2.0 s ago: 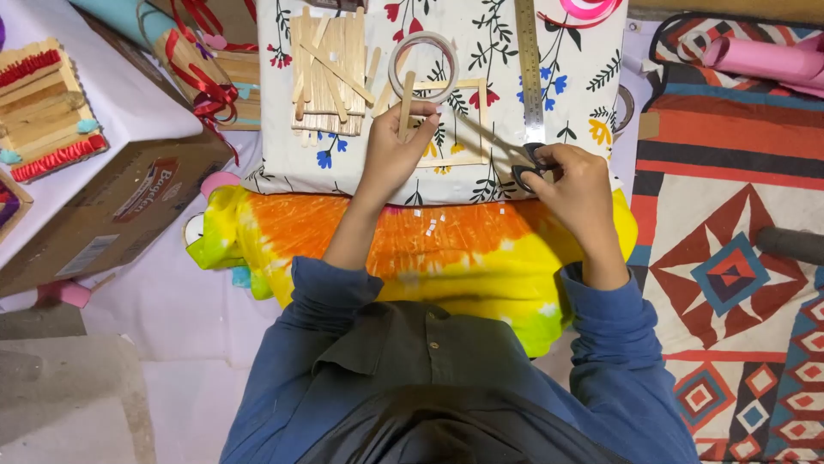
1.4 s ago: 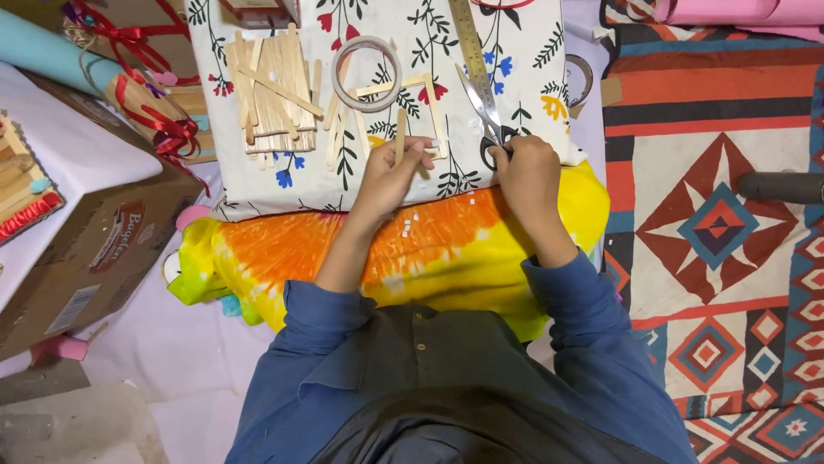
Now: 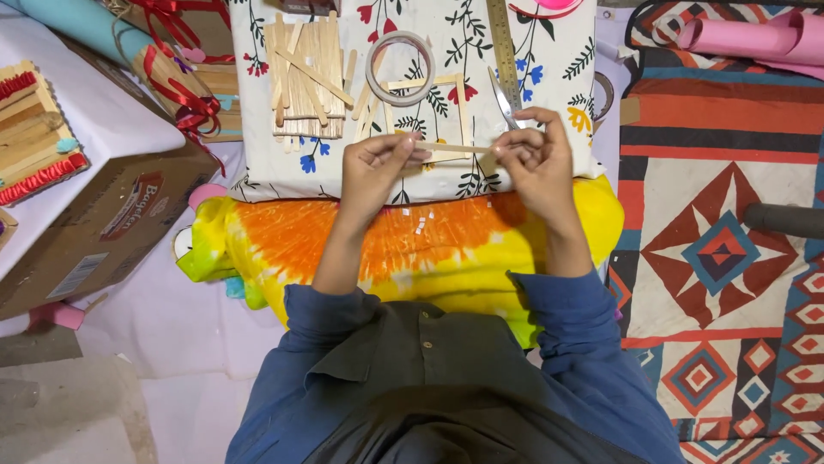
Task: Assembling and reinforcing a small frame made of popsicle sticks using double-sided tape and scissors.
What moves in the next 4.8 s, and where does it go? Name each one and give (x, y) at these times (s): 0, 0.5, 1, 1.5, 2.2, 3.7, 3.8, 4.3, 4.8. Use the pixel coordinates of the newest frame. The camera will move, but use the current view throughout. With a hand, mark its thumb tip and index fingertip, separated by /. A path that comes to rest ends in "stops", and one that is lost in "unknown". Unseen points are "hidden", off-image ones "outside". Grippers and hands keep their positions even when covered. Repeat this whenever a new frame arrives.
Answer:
wooden popsicle stick: (451, 148) (483, 136) (499, 122) (497, 115) (504, 131) (508, 128) (508, 127) (473, 149) (442, 143)
left hand: (410, 142)/(416, 135) (434, 148)/(443, 141) (448, 153)/(448, 142) (443, 146)/(444, 137) (445, 157)/(410, 112) (447, 153)/(417, 108) (450, 155)/(418, 108) (447, 160)/(425, 127) (418, 135)/(419, 128)
right hand: (495, 148)/(520, 112) (456, 151)/(452, 149) (456, 148)/(452, 145) (458, 144)/(460, 135) (463, 151)/(467, 153) (463, 150)/(468, 151) (461, 150)/(467, 151) (465, 149)/(492, 129) (459, 142)/(457, 144)

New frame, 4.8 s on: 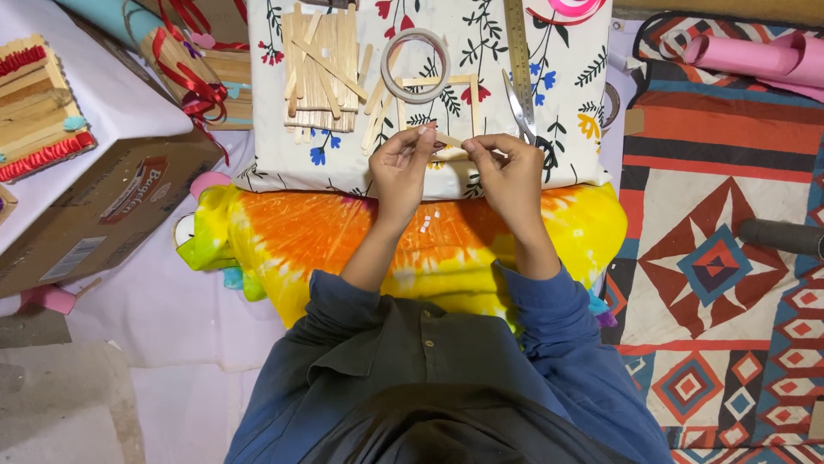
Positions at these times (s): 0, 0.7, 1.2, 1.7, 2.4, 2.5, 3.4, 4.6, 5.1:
black-handled scissors: (524, 124) (524, 124) (524, 124) (524, 124) (512, 127) (515, 129) (528, 132) (495, 184) (495, 174)
roll of double-sided tape: (416, 66) (416, 66) (416, 66) (417, 129) (424, 131) (426, 134) (457, 133) (456, 158) (441, 144)
wooden popsicle stick: (453, 143) (436, 147) (440, 156) (444, 156) stops
left hand: (430, 134)/(431, 127) (390, 111)/(395, 109) (426, 102)/(420, 97) (442, 162)/(431, 147) (438, 150)/(434, 136) (437, 152)/(433, 136) (451, 146)/(451, 132) (453, 166)/(454, 156) (447, 161)/(439, 137)
right hand: (470, 143)/(468, 145) (474, 148)/(471, 148) (465, 159)/(474, 144) (446, 142)/(444, 131) (524, 153)/(532, 138) (528, 163)/(541, 152) (522, 169)/(536, 162) (496, 226)/(508, 215) (502, 206)/(510, 199)

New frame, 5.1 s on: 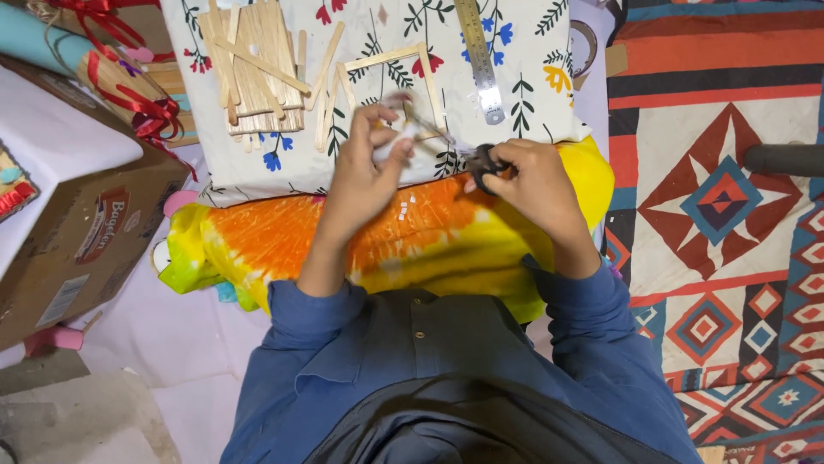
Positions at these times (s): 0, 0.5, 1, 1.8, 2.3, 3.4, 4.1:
black-handled scissors: (461, 150) (465, 131) (460, 132) (464, 98) (476, 94) (456, 79) (456, 79)
roll of double-sided tape: (395, 126) (325, 32) (333, 44) stops
left hand: (408, 142)/(395, 116) (366, 58)/(361, 43) (400, 125)/(405, 113) (368, 125)/(352, 105) (379, 144)/(366, 109) (412, 170)/(400, 124) (411, 169)/(402, 116)
right hand: (483, 176)/(491, 168) (486, 157)/(497, 138) (490, 151)/(496, 131) (479, 128)/(495, 122) (485, 125)/(501, 123) (403, 131)/(403, 130) (408, 118)/(410, 119)

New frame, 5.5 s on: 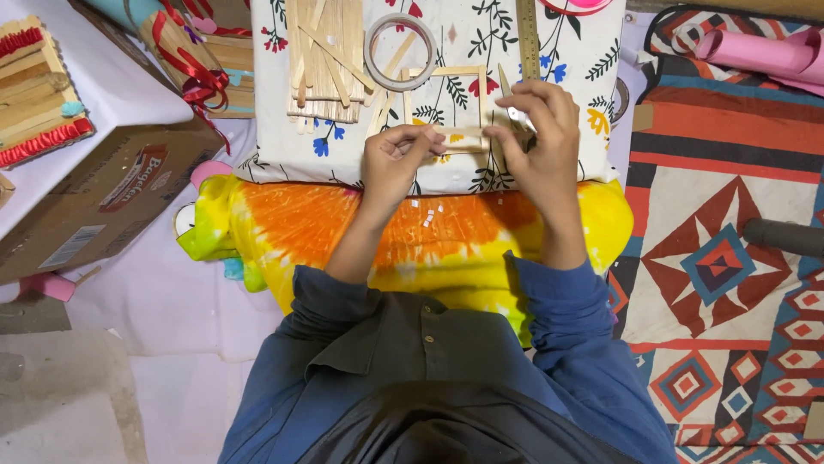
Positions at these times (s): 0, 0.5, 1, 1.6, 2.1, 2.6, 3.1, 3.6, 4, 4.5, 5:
wooden popsicle stick: (461, 133) (478, 114) (479, 115) (488, 111) (480, 129) (451, 121) (440, 120) (419, 122) (417, 121) (418, 127) (420, 129)
left hand: (432, 132)/(436, 127) (429, 134)/(431, 126) (442, 144)/(444, 137) (444, 144)/(443, 136) (440, 139)/(440, 134) (404, 125)/(405, 124) (382, 116)/(392, 110) (449, 134)/(455, 138) (451, 138)/(458, 146) stops
right hand: (484, 123)/(497, 108) (463, 135)/(464, 135) (454, 134)/(457, 136) (449, 135)/(456, 138) (445, 132)/(459, 118) (493, 116)/(489, 109) (488, 125)/(493, 106) (468, 136)/(473, 127) (466, 142)/(469, 144) (471, 146)/(468, 146) (474, 145)/(470, 145)

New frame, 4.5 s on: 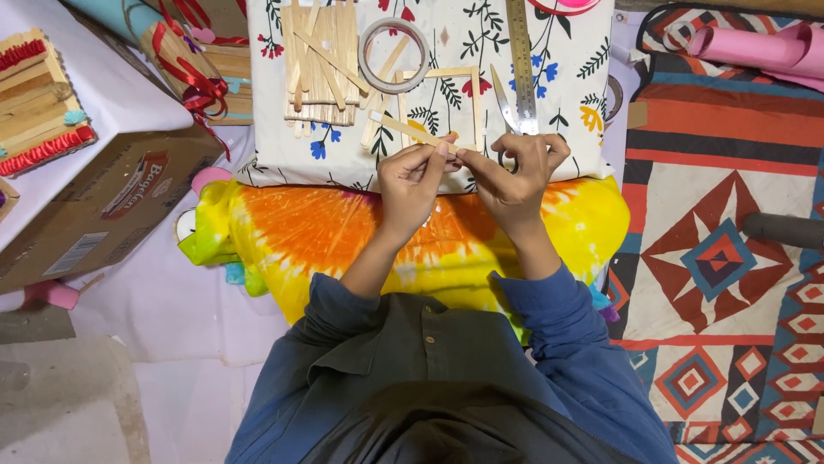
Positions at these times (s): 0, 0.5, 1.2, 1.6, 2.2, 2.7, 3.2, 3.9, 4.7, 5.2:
roll of double-sided tape: (393, 55) (393, 55) (393, 55) (393, 55) (393, 55) (393, 55) (398, 45) (410, 30) stops
wooden popsicle stick: (412, 131) (413, 134) (414, 136) (410, 133) (412, 132) (425, 139) (502, 114) (458, 178) (446, 172) (445, 172)
left hand: (442, 145)/(453, 151) (444, 145)/(455, 150) (447, 149)/(456, 150) (440, 147)/(452, 151) (445, 148)/(449, 137) (454, 151)/(460, 148) (408, 78)/(409, 80) (470, 154)/(477, 153) (449, 171)/(450, 170) (448, 170)/(452, 170)
right hand: (464, 149)/(461, 149) (467, 148)/(463, 148) (467, 150)/(465, 153) (462, 150)/(459, 148) (460, 151)/(459, 145) (464, 151)/(465, 147) (531, 138)/(532, 135) (500, 151)/(497, 147) (461, 163)/(464, 150) (459, 161)/(467, 150)

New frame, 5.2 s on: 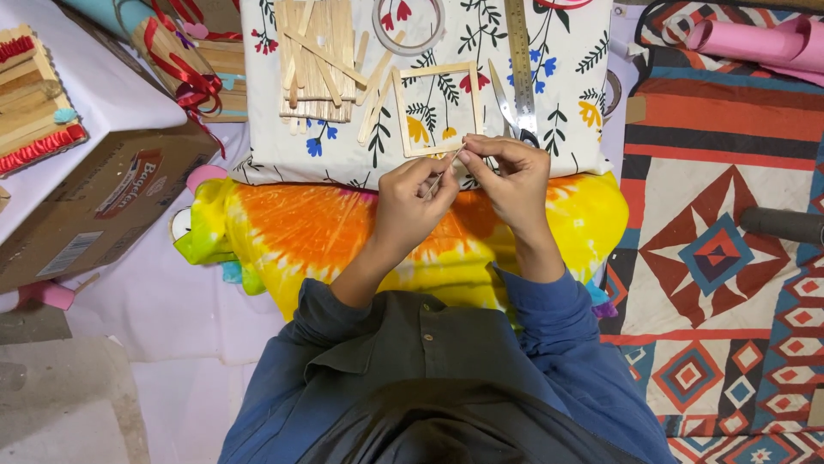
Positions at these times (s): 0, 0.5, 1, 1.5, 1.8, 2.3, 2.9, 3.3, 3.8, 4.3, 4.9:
wooden popsicle stick: (444, 169) (444, 167) (444, 166) (445, 168) (447, 175) (444, 175) (448, 181) (450, 188) stops
left hand: (447, 167)/(451, 167) (447, 167)/(450, 169) (446, 169)/(448, 169) (444, 173)/(450, 169) (449, 177)/(452, 177) (448, 164)/(455, 174) (444, 182)/(454, 180) (451, 188)/(453, 184) (450, 190)/(454, 186) stops
right hand: (458, 157)/(467, 146) (455, 155)/(465, 148) (456, 154)/(463, 150) (457, 153)/(466, 144) (468, 155)/(466, 156) (457, 160)/(460, 156) (458, 166)/(465, 166) (467, 172)/(461, 174) (471, 171)/(462, 175) stops

